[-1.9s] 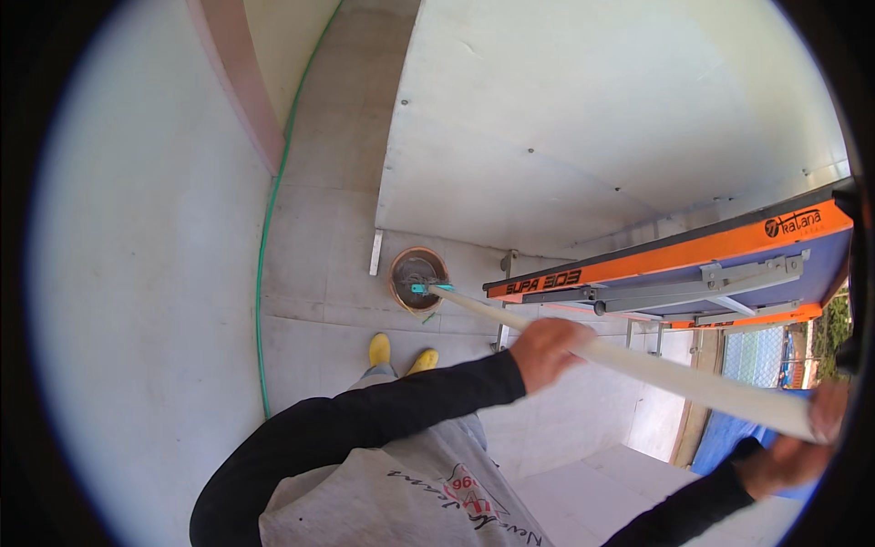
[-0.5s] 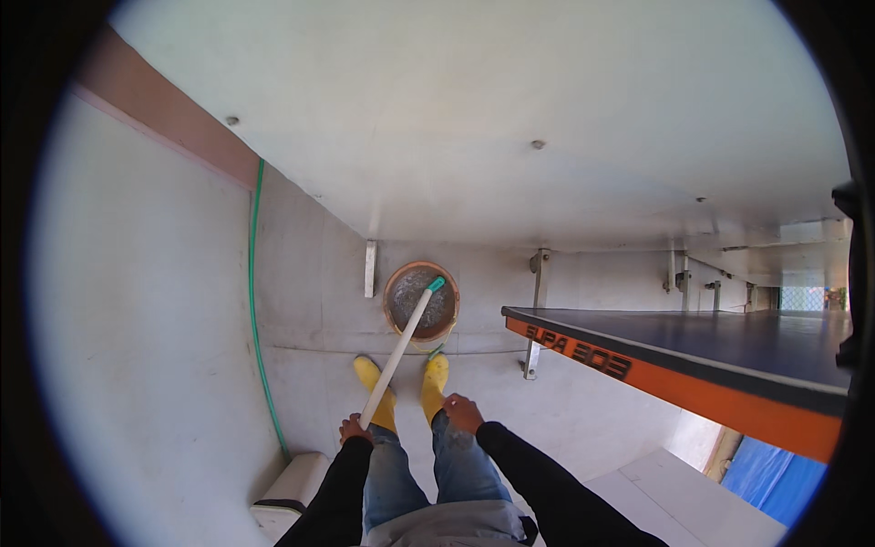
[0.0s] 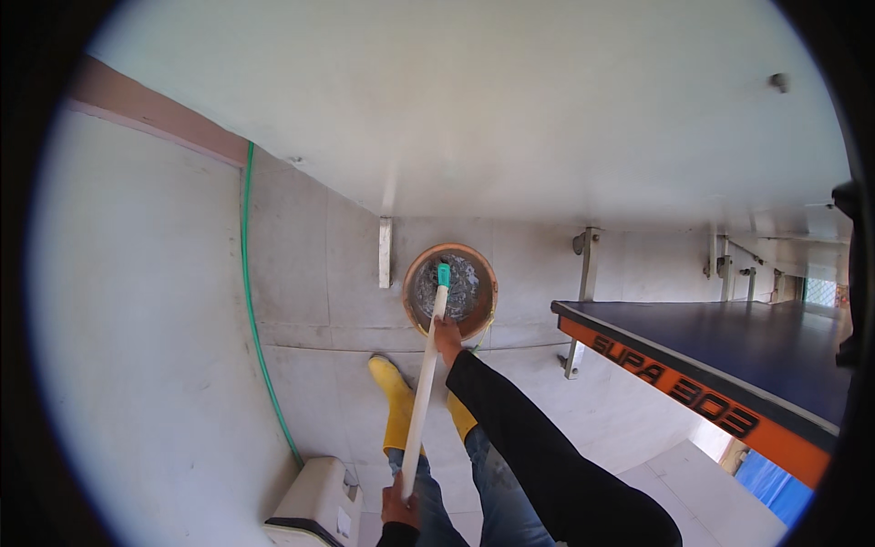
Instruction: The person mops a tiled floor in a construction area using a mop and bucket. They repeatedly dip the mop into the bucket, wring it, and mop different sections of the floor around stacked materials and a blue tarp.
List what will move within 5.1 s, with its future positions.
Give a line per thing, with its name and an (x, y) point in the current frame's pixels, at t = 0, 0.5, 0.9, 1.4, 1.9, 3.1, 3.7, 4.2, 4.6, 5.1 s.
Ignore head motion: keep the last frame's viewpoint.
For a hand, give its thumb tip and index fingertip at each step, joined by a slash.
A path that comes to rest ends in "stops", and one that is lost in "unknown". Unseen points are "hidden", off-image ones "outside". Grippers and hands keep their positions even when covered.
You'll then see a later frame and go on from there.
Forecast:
string mop with white handle and teal head: (429, 362) (426, 360) (433, 366) (451, 383) (470, 400) (480, 403) (474, 408) (380, 466) (343, 497) outside
orange-brown bucket with yellow handle: (450, 291) (450, 291) (450, 291) (450, 291) (450, 291) (450, 291) (450, 291) (450, 293) (459, 306) (549, 442)
left hand: (415, 497)/(397, 475) (418, 511)/(404, 494) (419, 512)/(414, 499) (412, 339)/(473, 334) (438, 324)/(475, 316) (463, 330)/(480, 333) (436, 336)/(466, 327) (377, 513)/(402, 518) (368, 538)/(362, 526) outside/(396, 545)
right hand: (434, 316)/(443, 316) (457, 297)/(457, 293) (461, 303)/(458, 308) (454, 375)/(441, 383) (501, 332)/(476, 329) (450, 315)/(452, 311) (436, 313)/(437, 309) (460, 343)/(463, 346) (470, 320)/(466, 320) (572, 438)/(566, 440)

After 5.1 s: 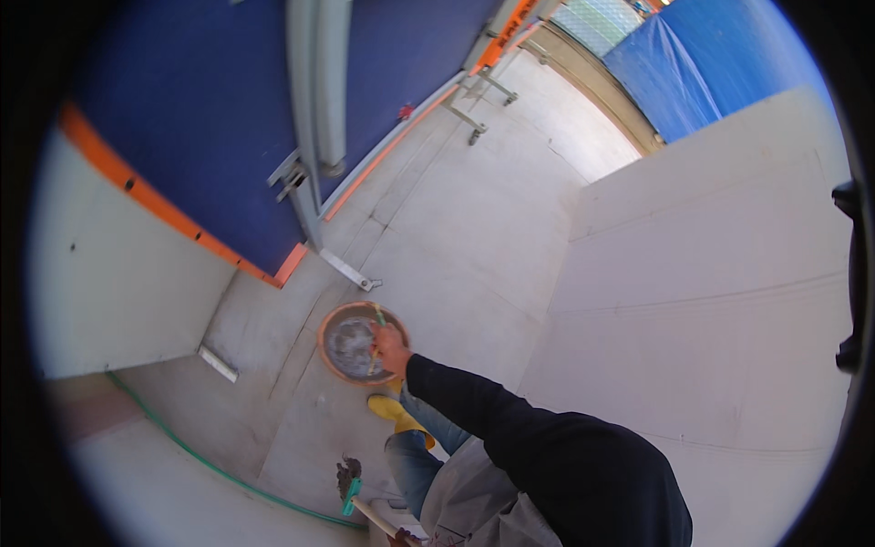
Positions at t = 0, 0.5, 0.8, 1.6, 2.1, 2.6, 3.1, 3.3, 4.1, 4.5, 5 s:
string mop with white handle and teal head: (376, 520) (427, 422) (493, 314) (564, 135) (590, 121) (586, 121) (571, 182) (555, 214) (550, 205) (450, 241) (415, 313)
orange-brown bucket with yellow handle: (362, 343) (536, 275) (587, 240) (611, 141) (615, 155) (622, 179) hidden hidden hidden hidden hidden
left hand: (404, 516)/(392, 510) (452, 399)/(431, 391) (516, 291)/(494, 282) (577, 140)/(563, 133) (598, 129)/(585, 124) (597, 127)/(579, 120) (572, 169)/(562, 168) (569, 176)/(559, 174) (563, 282)/(554, 290) (590, 310)/(584, 322) (563, 421)/(556, 432)
right hand: (372, 323)/(373, 328) (535, 275)/(535, 279) (582, 233)/(578, 239) (615, 146)/(612, 150) (615, 162)/(610, 166) (621, 184)/(619, 189) (635, 87)/(633, 78) (694, 110)/(699, 110) (572, 142)/(555, 133) (499, 199)/(478, 189) (467, 288)/(456, 285)

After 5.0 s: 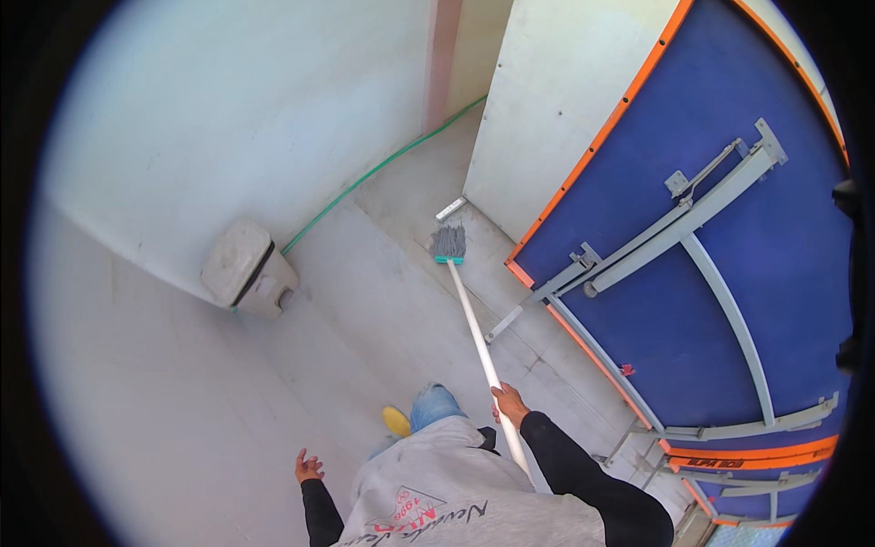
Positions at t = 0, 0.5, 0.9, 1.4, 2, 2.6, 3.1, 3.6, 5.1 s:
string mop with white handle and teal head: (480, 342) (470, 267) (454, 312) (429, 266) (449, 250) (417, 239) (382, 206) (410, 236) (348, 238)
left hand: (312, 460)/(303, 449) (288, 372)/(287, 360) (279, 319)/(285, 311) (305, 192)/(313, 189) (350, 156)/(360, 157) (356, 134)/(364, 137) (351, 133)/(360, 135) (372, 145)/(382, 147) (356, 283)/(363, 275)
right hand: (491, 387)/(492, 383) (463, 318)/(471, 314) (421, 406)/(438, 399) (363, 314)/(376, 321) (381, 261)/(390, 272) (349, 224)/(354, 237) (320, 191)/(326, 206) (352, 227)/(359, 245) (360, 280)/(324, 277)

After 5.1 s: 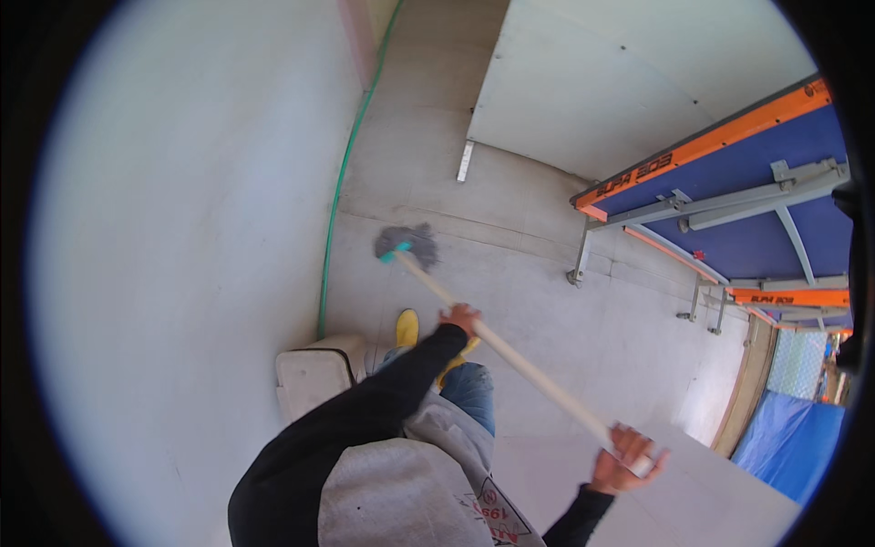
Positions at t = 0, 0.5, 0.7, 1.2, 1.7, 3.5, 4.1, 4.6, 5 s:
string mop with white handle and teal head: (481, 330) (458, 357) (504, 361) (507, 371) (607, 383) (637, 417) (631, 413) (529, 463) (559, 479)
left hand: (477, 336)/(475, 320) (437, 347)/(433, 334) (483, 346)/(479, 338) (481, 353)/(479, 346) (593, 376)/(594, 363) (600, 401)/(601, 391) (612, 400)/(609, 386) (496, 431)/(492, 423) (534, 439)/(530, 437)
right hand: (672, 449)/(636, 465) (643, 373)/(622, 401) (696, 377)/(678, 405) (688, 410)/(663, 425) (748, 472)/(730, 480) (738, 459)/(729, 466) (752, 442)/(743, 450) (658, 482)/(651, 484) (681, 492)/(678, 489)

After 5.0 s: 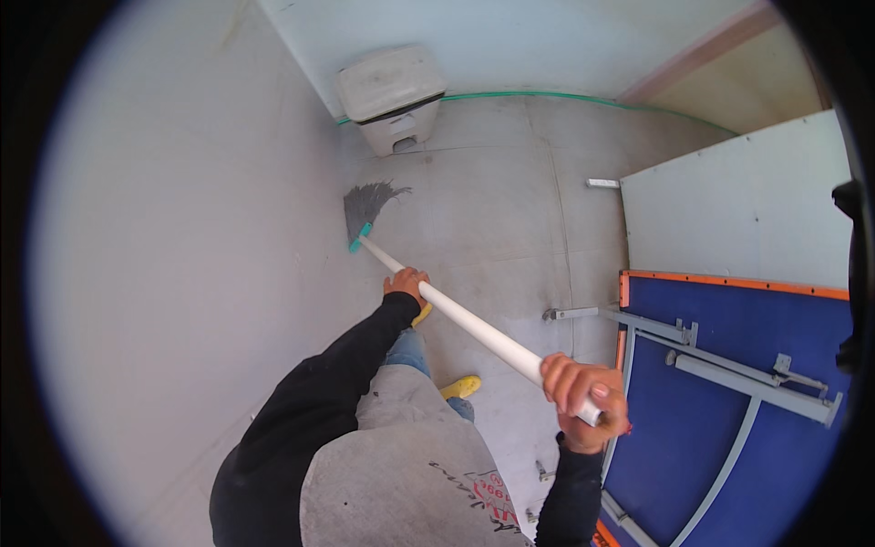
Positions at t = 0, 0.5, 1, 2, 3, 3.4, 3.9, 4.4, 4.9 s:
string mop with white handle and teal head: (432, 294) (464, 420) (478, 345) (476, 443) (480, 520) (506, 476) (550, 495) (570, 481) (576, 516)
left hand: (424, 293)/(425, 287) (456, 384)/(452, 379) (477, 323)/(469, 309) (476, 401)/(469, 394) (481, 476)/(472, 473) (499, 426)/(498, 422) (528, 462)/(534, 455) (545, 440)/(550, 435) (555, 480)/(559, 478)
right hand: (601, 393)/(574, 414) (597, 538)/(584, 534) (596, 478)/(575, 480) outside outside outside outside outside outside

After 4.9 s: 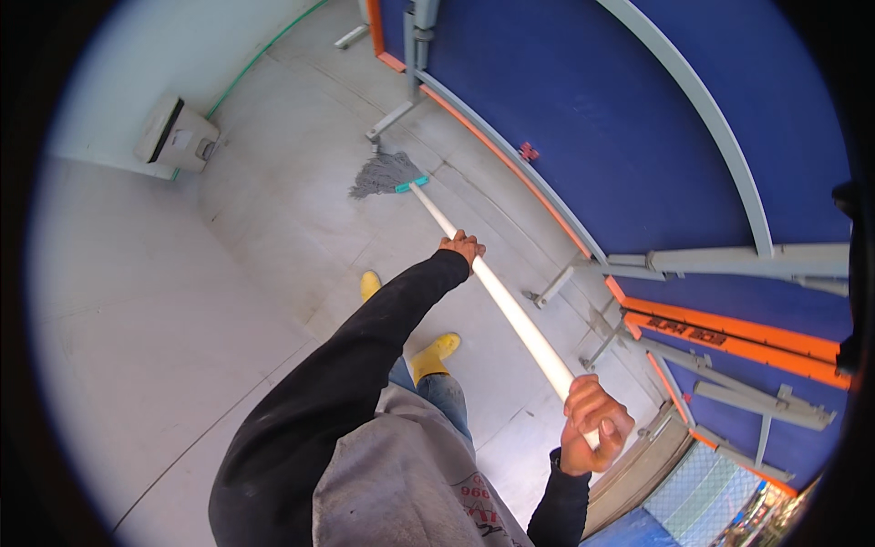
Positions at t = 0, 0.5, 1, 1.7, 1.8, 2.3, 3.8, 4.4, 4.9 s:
string mop with white handle and teal head: (483, 271) (574, 402) (460, 315) (495, 418) (454, 372) (471, 402) (482, 414) (585, 457) (480, 433)
left hand: (473, 266)/(476, 261) (548, 390)/(557, 383) (439, 288)/(443, 281) (479, 395)/(485, 389) (437, 349)/(442, 344) (448, 364)/(455, 359) (474, 385)/(477, 374) (583, 418)/(583, 405) (468, 384)/(467, 375)
right hand: (607, 425)/(588, 431) outside (535, 495)/(516, 487) outside (558, 546)/(542, 536) outside (625, 519)/(612, 522) (693, 534)/(685, 534) (602, 519)/(591, 515)

